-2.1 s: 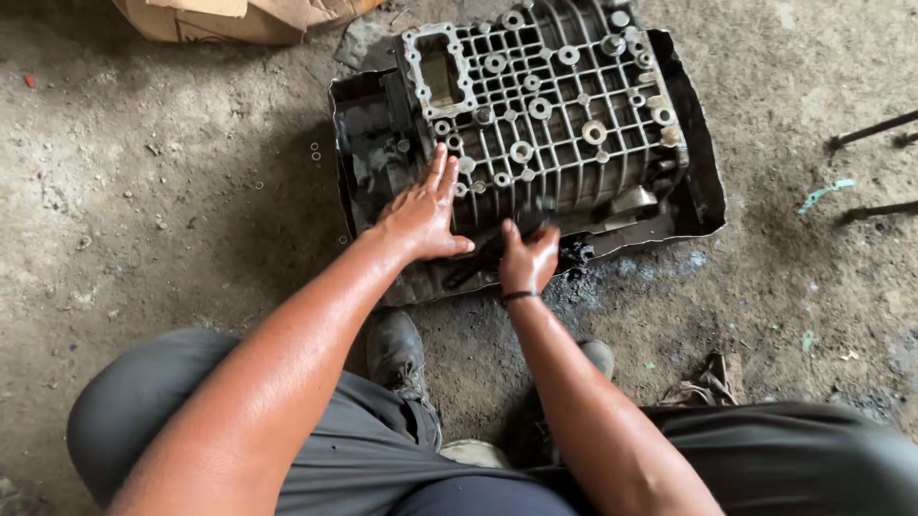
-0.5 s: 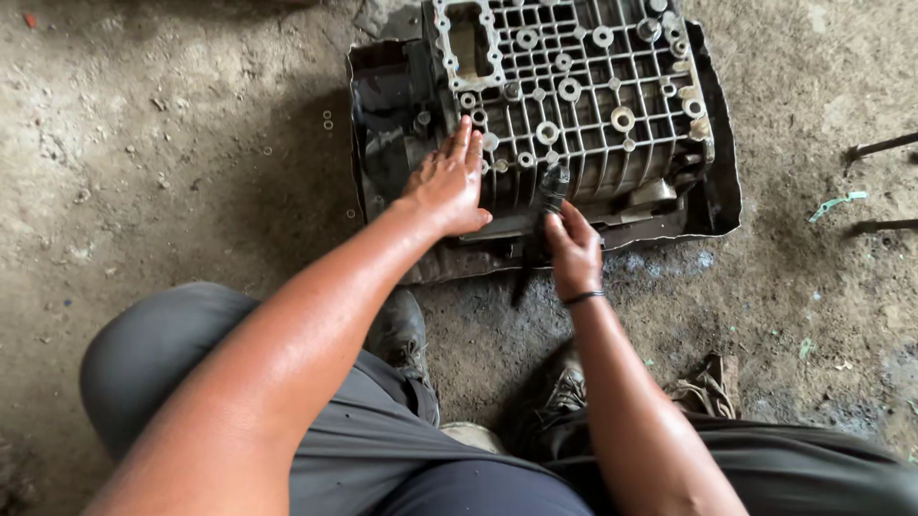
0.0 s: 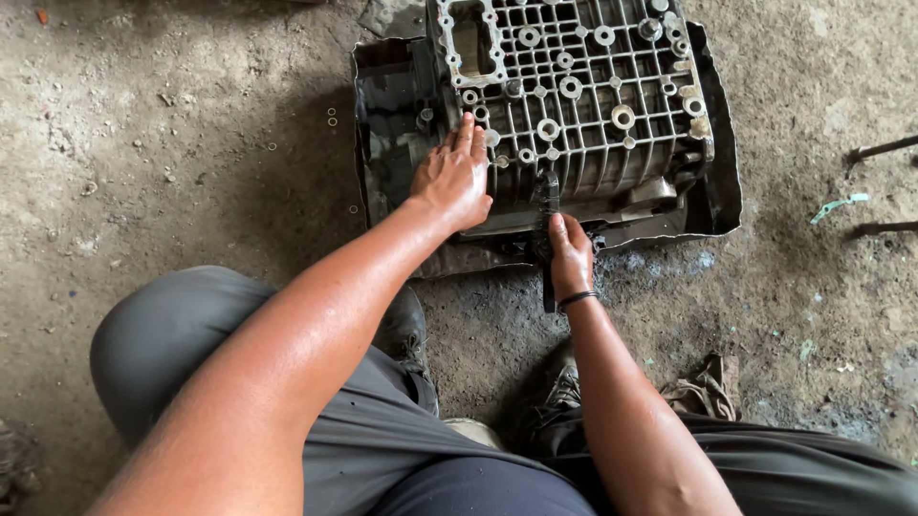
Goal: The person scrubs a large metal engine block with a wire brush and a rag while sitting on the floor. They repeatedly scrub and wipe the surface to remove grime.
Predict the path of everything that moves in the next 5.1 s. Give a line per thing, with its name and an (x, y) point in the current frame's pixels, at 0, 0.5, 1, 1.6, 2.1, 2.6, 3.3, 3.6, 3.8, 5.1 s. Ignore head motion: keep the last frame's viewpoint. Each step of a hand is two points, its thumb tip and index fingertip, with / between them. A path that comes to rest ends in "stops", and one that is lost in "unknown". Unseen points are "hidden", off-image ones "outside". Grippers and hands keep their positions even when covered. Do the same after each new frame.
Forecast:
black wire brush: (549, 236) (541, 216) (537, 248) (539, 241) (540, 202) (535, 247) (539, 226) (534, 251) (540, 235) (542, 216)
left hand: (474, 199)/(472, 125) (481, 205)/(475, 123) (484, 199)/(473, 117) (483, 199)/(475, 119) (479, 190)/(479, 109) (482, 195)/(477, 112) (484, 193)/(484, 110) (478, 192)/(482, 114) stops
right hand: (556, 216)/(553, 213) (545, 216)/(548, 233) (528, 236)/(538, 232) (532, 222)/(548, 230) (533, 219)/(538, 236) (527, 219)/(552, 233) (534, 206)/(557, 222) (528, 231)/(549, 245) (528, 233)/(542, 250) (527, 224)/(555, 229)

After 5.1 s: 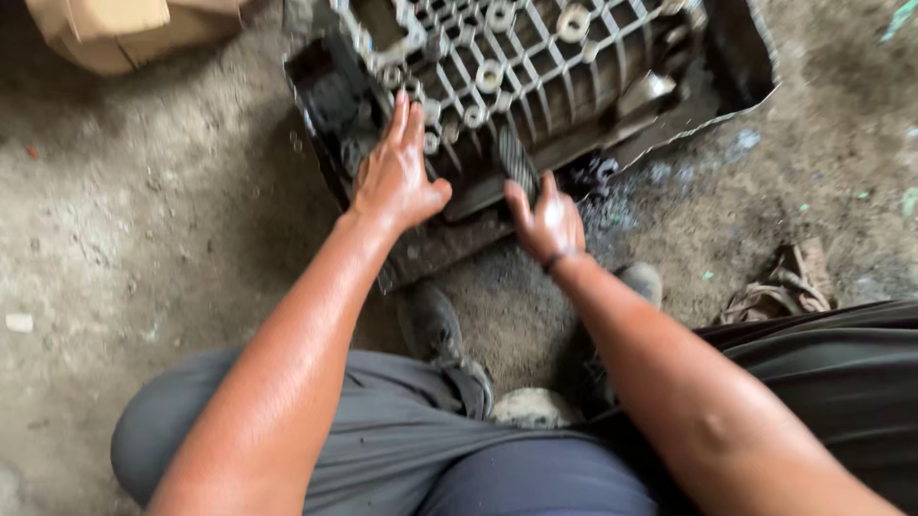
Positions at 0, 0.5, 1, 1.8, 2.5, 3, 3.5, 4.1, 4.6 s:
black wire brush: (524, 182) (526, 222) (513, 199) (502, 205) (496, 227) (489, 196) (499, 233) (497, 220) (485, 204)
left hand: (439, 194)/(410, 115) (434, 194)/(407, 107) (431, 193)/(402, 109) (424, 186)/(405, 105) (390, 184)/(408, 113) (393, 181)/(409, 116) (398, 179)/(411, 118) stops
right hand: (505, 200)/(547, 187) (511, 218)/(545, 208) (486, 204)/(530, 195) (480, 206)/(510, 207) (472, 221)/(504, 204) (470, 211)/(515, 194) (466, 224)/(509, 205) (461, 214)/(512, 194) (464, 214)/(517, 192)

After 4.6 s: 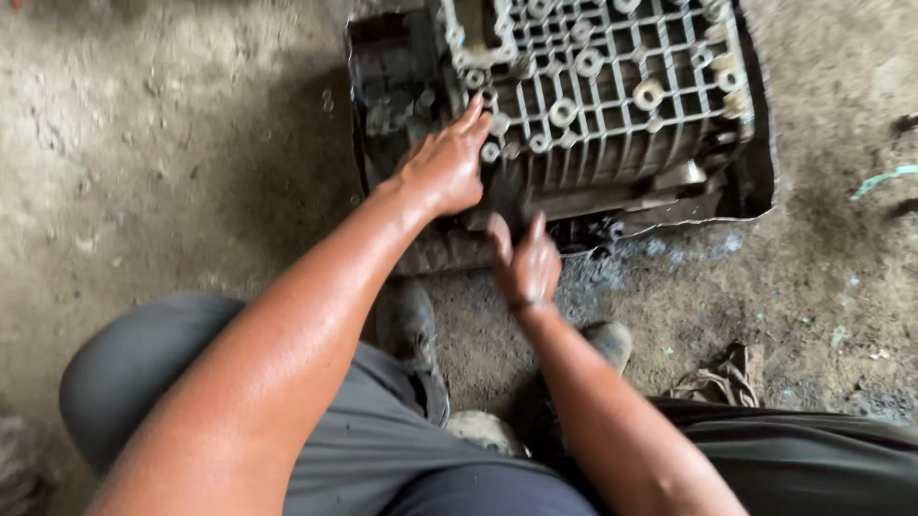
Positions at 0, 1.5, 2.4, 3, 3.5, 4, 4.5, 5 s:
black wire brush: (514, 219) (521, 264) (521, 251) (499, 221) (494, 243) (503, 226) (521, 252) (513, 229)
right hand: (495, 222)/(543, 218) (524, 225)/(503, 233) (502, 234)/(511, 241) (479, 225)/(512, 233) (479, 231)/(505, 230) (488, 235)/(502, 248) (494, 238)/(529, 235) (506, 234)/(535, 217)

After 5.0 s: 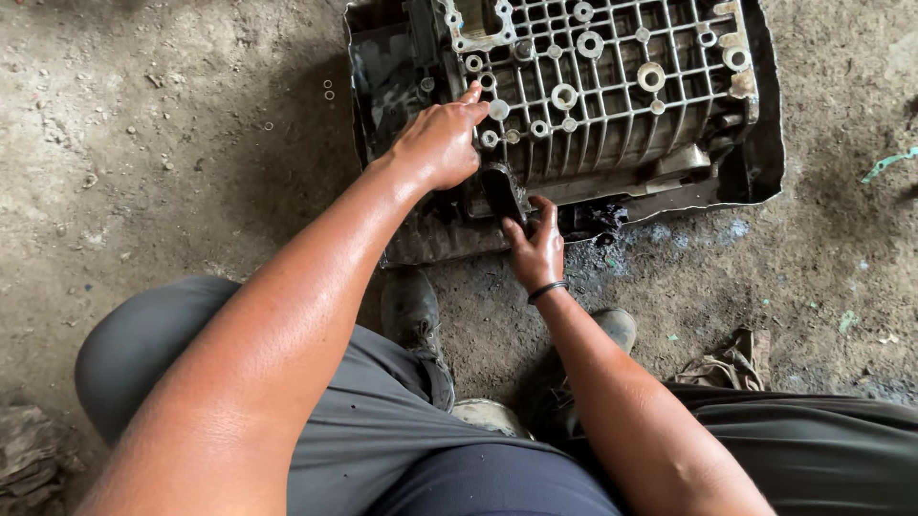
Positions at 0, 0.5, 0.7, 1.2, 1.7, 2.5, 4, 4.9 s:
black wire brush: (514, 218) (509, 219) (499, 215) (503, 216) (503, 248) (500, 213) (509, 240) (500, 199)
left hand: (452, 154)/(482, 104) (454, 153)/(481, 104) (453, 151)/(482, 96) (451, 152)/(482, 102) (445, 149)/(479, 100) (450, 148)/(479, 103) (452, 145)/(484, 98) (470, 137)/(496, 94)
right hand: (507, 223)/(536, 206) (491, 217)/(519, 221) (489, 212)/(507, 215) (492, 217)/(494, 229) (489, 237)/(510, 255) (486, 231)/(508, 245) (487, 217)/(490, 237) (500, 204)/(507, 244)

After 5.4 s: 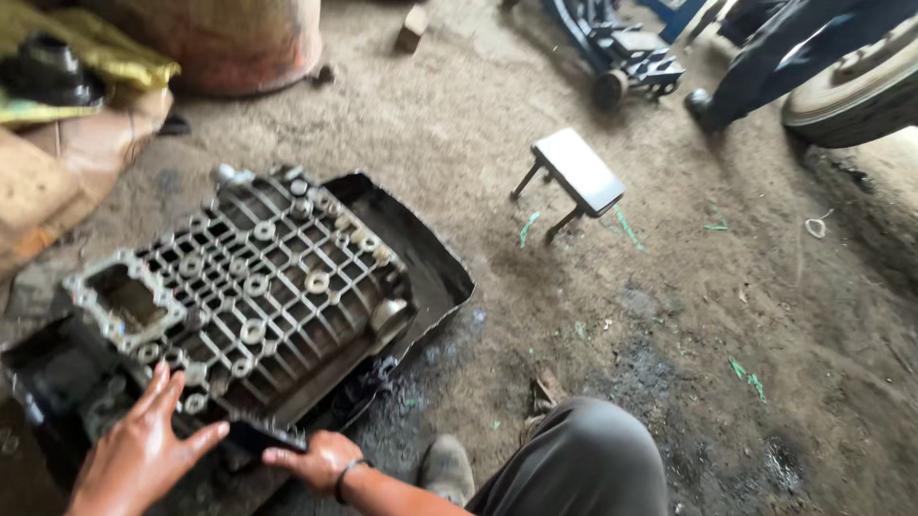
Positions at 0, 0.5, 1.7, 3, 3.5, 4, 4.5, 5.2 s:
black wire brush: (287, 446) (263, 438) (305, 439) (311, 437) (305, 366) (256, 377) (221, 330) (208, 334)
dark oily rag: (367, 391) (367, 391) (367, 391) (367, 391) (367, 391) (367, 391) (375, 401) (450, 275)
left hand: (219, 431)/(175, 374) (217, 427)/(179, 368) (261, 438)/(204, 381) (258, 434)/(202, 373) (308, 395)/(274, 409) (270, 387)/(247, 400) (223, 359)/(187, 345) (218, 352)/(177, 341)
right hand: (258, 459)/(303, 471) (258, 453)/(288, 461) (292, 462)/(329, 468) (296, 453)/(342, 467) (292, 406)/(295, 408) (266, 440)/(266, 417) (367, 415)/(372, 400) (473, 248)/(470, 253)

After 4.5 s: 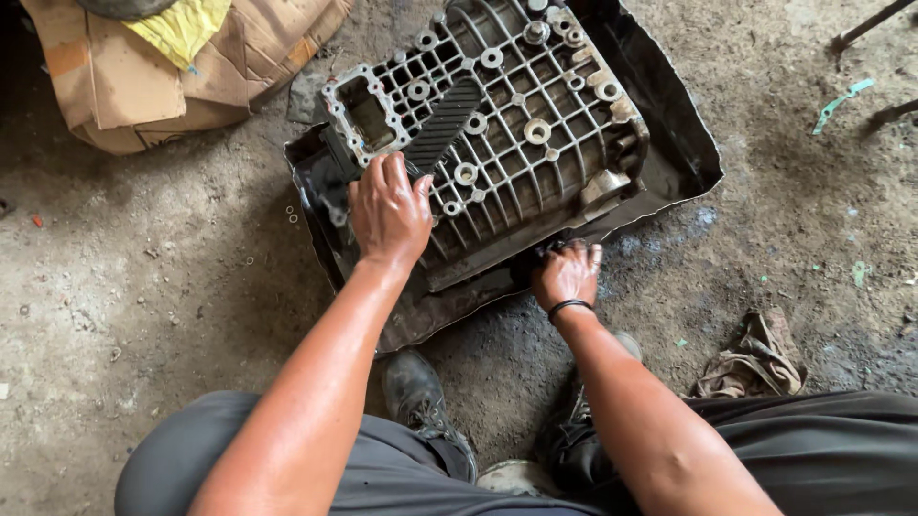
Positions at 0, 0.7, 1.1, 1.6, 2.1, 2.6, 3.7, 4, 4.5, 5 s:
black wire brush: (426, 148) (415, 148) (412, 156) (409, 158) (415, 136) (431, 126) stops
dark oily rag: (551, 258) (689, 135) (630, 181) (627, 180) (674, 134) (517, 187) (478, 216) (557, 175) (508, 187) (560, 161)
left hand: (425, 177)/(398, 156) (421, 169)/(390, 150) (418, 178)/(389, 157) (415, 179)/(384, 161) (422, 162)/(391, 144) (433, 155)/(402, 139) stops
right hand: (540, 269)/(548, 256) (742, 100)/(733, 106) (625, 189)/(626, 163) (626, 202)/(622, 187) (701, 137)/(701, 136) (507, 206)/(531, 203) (462, 239)/(479, 228) (562, 188)/(580, 166) (496, 223)/(499, 204) (549, 176)/(572, 169)

